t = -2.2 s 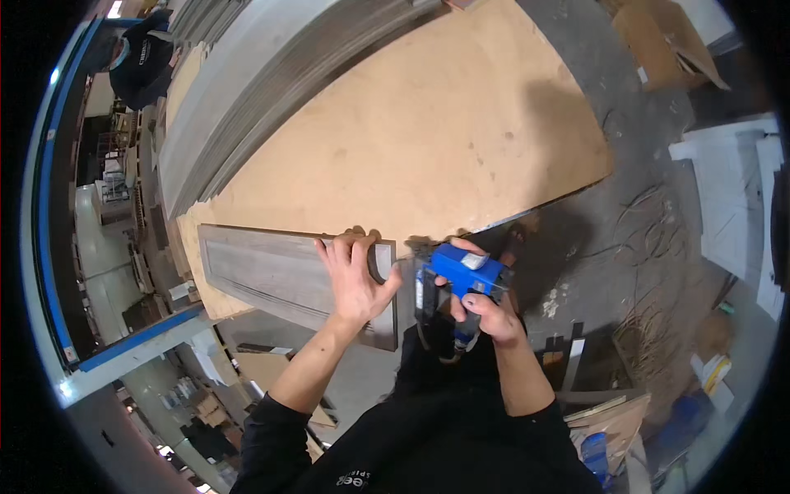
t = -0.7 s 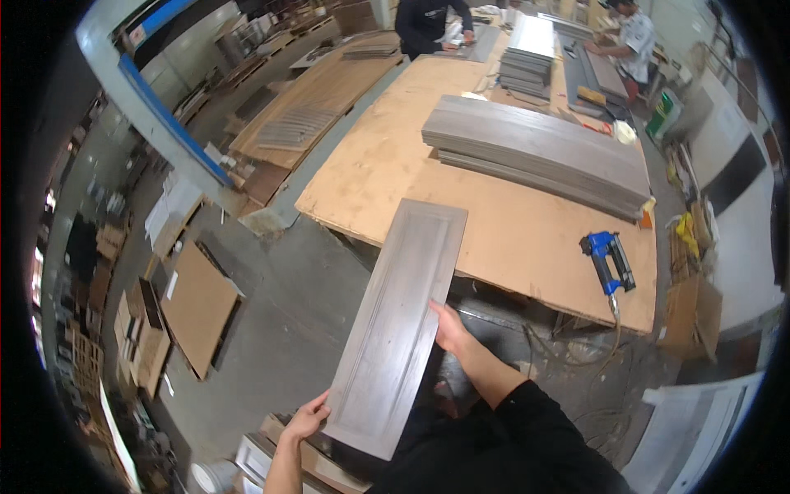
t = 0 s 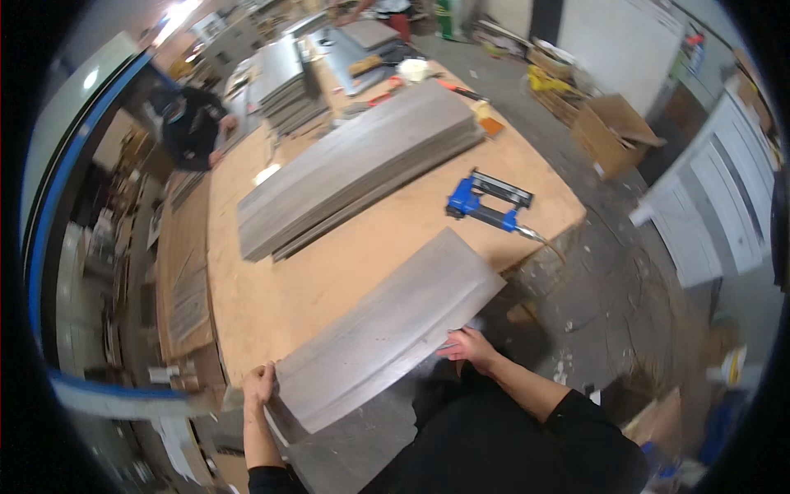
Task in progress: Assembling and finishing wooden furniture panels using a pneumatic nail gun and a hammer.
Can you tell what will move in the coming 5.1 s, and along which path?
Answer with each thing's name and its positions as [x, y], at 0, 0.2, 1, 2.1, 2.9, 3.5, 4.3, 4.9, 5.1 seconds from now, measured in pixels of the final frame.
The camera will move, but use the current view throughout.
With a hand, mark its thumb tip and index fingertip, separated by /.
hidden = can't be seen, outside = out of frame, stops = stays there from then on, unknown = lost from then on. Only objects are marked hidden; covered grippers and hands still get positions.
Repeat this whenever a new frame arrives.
blue pneumatic nail gun: [488, 203] [488, 203] [488, 203] [483, 188] [487, 342] [482, 338] [480, 337] [502, 337] [499, 335]
grey wooden furniture panel: [385, 331] [390, 306] [409, 303] [416, 294] [431, 303] [429, 304] [425, 304] [359, 322] [355, 320]
left hand: [272, 361]/[272, 375] [265, 312]/[259, 318] [481, 282]/[485, 275] [475, 310]/[490, 283] [469, 300]/[486, 276] [469, 296]/[488, 275] [465, 296]/[484, 275] [430, 343]/[433, 329] [412, 322]/[406, 301]
right hand: [448, 328]/[444, 331] [434, 329]/[430, 333] [461, 305]/[489, 298] [471, 210]/[464, 182] [489, 353]/[503, 324] [481, 349]/[499, 319] [470, 348]/[498, 322] [499, 351]/[514, 316] [500, 349]/[504, 313]

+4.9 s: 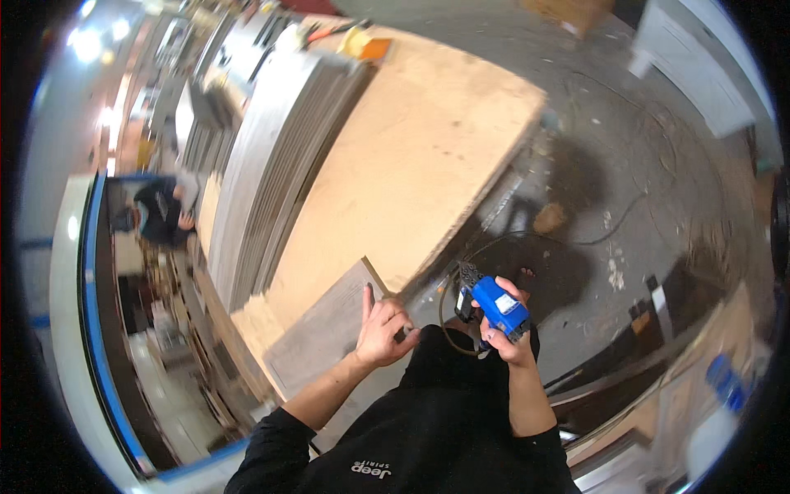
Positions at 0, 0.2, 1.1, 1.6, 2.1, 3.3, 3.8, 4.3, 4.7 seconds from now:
blue pneumatic nail gun: [491, 306] [485, 304] [447, 317] [435, 318] [442, 311] [392, 118] stops
grey wooden furniture panel: [326, 341] [327, 337] [331, 344] [332, 344] [329, 343] [363, 289] [345, 298] [292, 306] [330, 298]
left hand: [415, 331]/[410, 317] [390, 313]/[372, 295] [396, 327]/[372, 306] [396, 337]/[376, 311] [401, 327]/[379, 306] [364, 307]/[370, 298] [291, 345]/[295, 350] [260, 381]/[277, 367] [321, 377]/[305, 369]
right hand: [485, 331]/[499, 276] [484, 330]/[485, 274] [453, 337]/[437, 299] [444, 334]/[425, 304] [447, 334]/[431, 292] [417, 193]/[424, 181] [413, 177]/[420, 164] [395, 156]/[395, 155] [448, 220]/[434, 195]

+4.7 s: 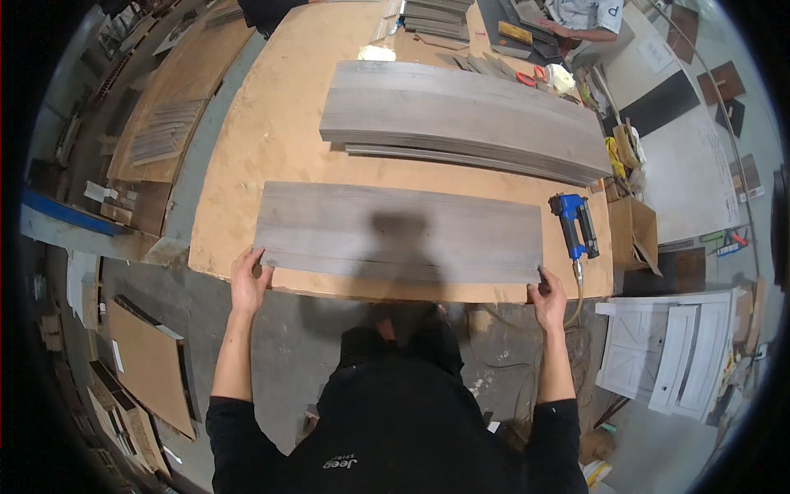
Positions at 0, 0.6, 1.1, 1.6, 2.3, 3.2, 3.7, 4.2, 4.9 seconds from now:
grey wooden furniture panel: [401, 236] [396, 241] [372, 261] [371, 266] [434, 264] [412, 254] [404, 233] [416, 229] [420, 240]
left hand: [271, 272]/[261, 248] [268, 277]/[260, 257] [363, 307]/[373, 307] [368, 314]/[369, 308] [434, 216]/[440, 211] [274, 295]/[263, 269] [286, 260]/[276, 240] [292, 258]/[283, 236] [262, 220]/[260, 225]
right hand: [530, 288]/[539, 271] [530, 289]/[541, 266] [405, 237]/[409, 211] [383, 237]/[397, 230] [443, 306]/[434, 305] [539, 295]/[544, 275] [544, 291]/[549, 272] [547, 287]/[556, 265] [543, 254]/[546, 255]

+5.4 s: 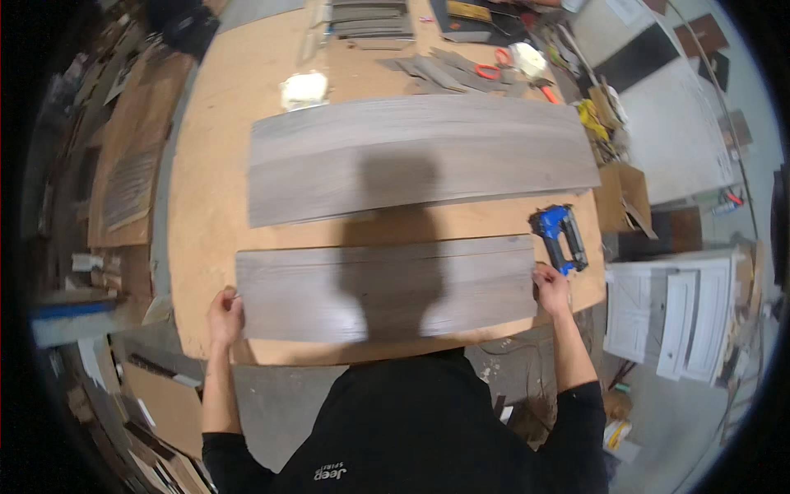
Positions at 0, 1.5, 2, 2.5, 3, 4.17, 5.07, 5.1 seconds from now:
grey wooden furniture panel: [389, 291] [394, 270] [392, 281] [390, 308] [388, 323] [390, 287] [383, 266] [384, 265]
left hand: [236, 298]/[235, 292] [255, 329]/[250, 310] [253, 325]/[243, 303] [241, 262]/[243, 255] [219, 279]/[230, 262] [254, 323]/[255, 326] [255, 325]/[251, 309] [251, 328]/[246, 312]
right hand: [534, 276]/[536, 270] [530, 312]/[537, 293] [529, 309]/[539, 283] [531, 241]/[530, 237] [534, 255]/[530, 249] [550, 294]/[548, 300] [531, 306]/[534, 286] [527, 304]/[530, 285]

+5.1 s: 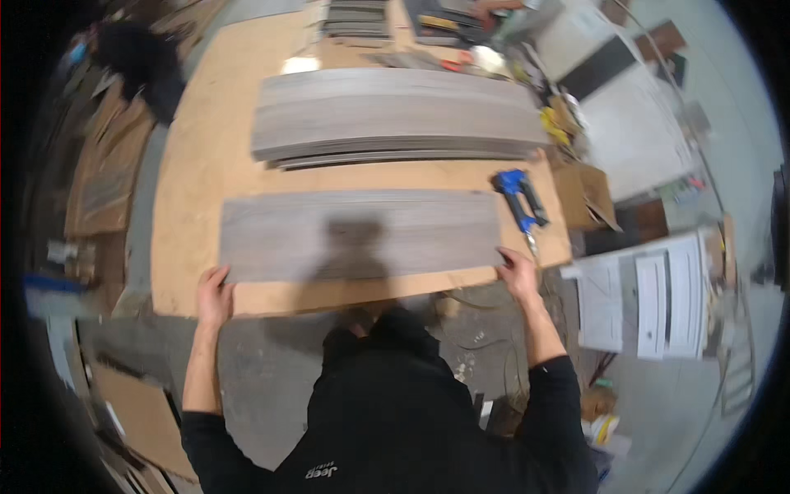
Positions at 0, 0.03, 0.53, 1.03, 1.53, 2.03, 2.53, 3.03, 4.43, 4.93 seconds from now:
blue pneumatic nail gun: [521, 200] [521, 200] [521, 200] [521, 200] [523, 197] [562, 258] [542, 268] [538, 267] [449, 310] [260, 274]
grey wooden furniture panel: [360, 235] [362, 234] [376, 232] [367, 225] stops
left hand: [232, 280]/[230, 262] [227, 282]/[225, 264] [303, 285]/[293, 256] [475, 275]/[480, 248] [478, 272]/[484, 245] [485, 273]/[488, 246] [486, 274]/[488, 246] [484, 272]/[488, 245] [255, 285]/[244, 263] [244, 279]/[240, 262]
right hand: [503, 269]/[505, 249] [499, 266]/[501, 247] [502, 271]/[505, 251] [505, 266]/[499, 251] [502, 202]/[517, 169] [553, 264]/[549, 233] [533, 271]/[524, 247] [530, 272]/[521, 249] [448, 333]/[432, 293] [260, 291]/[250, 257]

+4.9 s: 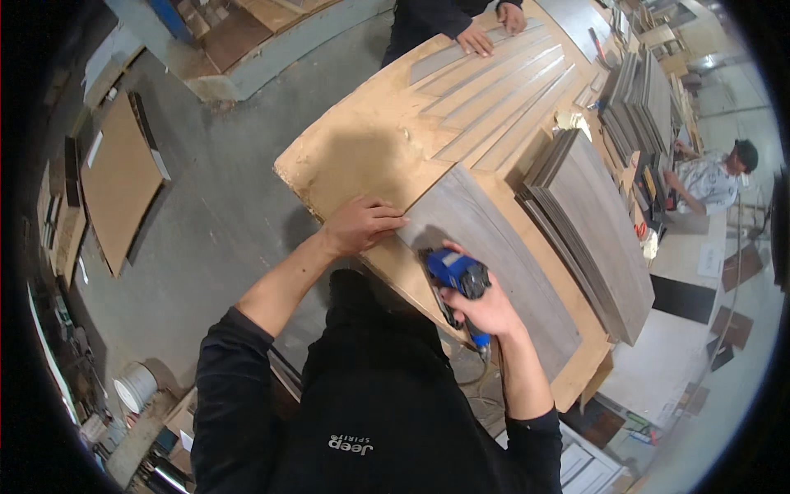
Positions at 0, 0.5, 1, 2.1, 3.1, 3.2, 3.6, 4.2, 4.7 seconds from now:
blue pneumatic nail gun: [457, 282] [443, 261] [443, 261] [444, 248] [495, 231] [489, 233] [481, 233] [478, 232] [487, 229]
left hand: [389, 232]/[404, 219] [398, 237]/[407, 225] [397, 234]/[400, 230] [393, 233]/[390, 234] [441, 213]/[438, 205] [444, 213]/[445, 201] [441, 215]/[450, 200] [443, 214]/[450, 198] [441, 214]/[442, 193]
right hand: [442, 294]/[444, 246] [425, 268]/[425, 230] [424, 266]/[428, 229] [425, 252]/[427, 214] [483, 223]/[488, 198] [476, 227]/[478, 201] [468, 229]/[472, 202] [465, 229]/[471, 201] [476, 222]/[479, 198]

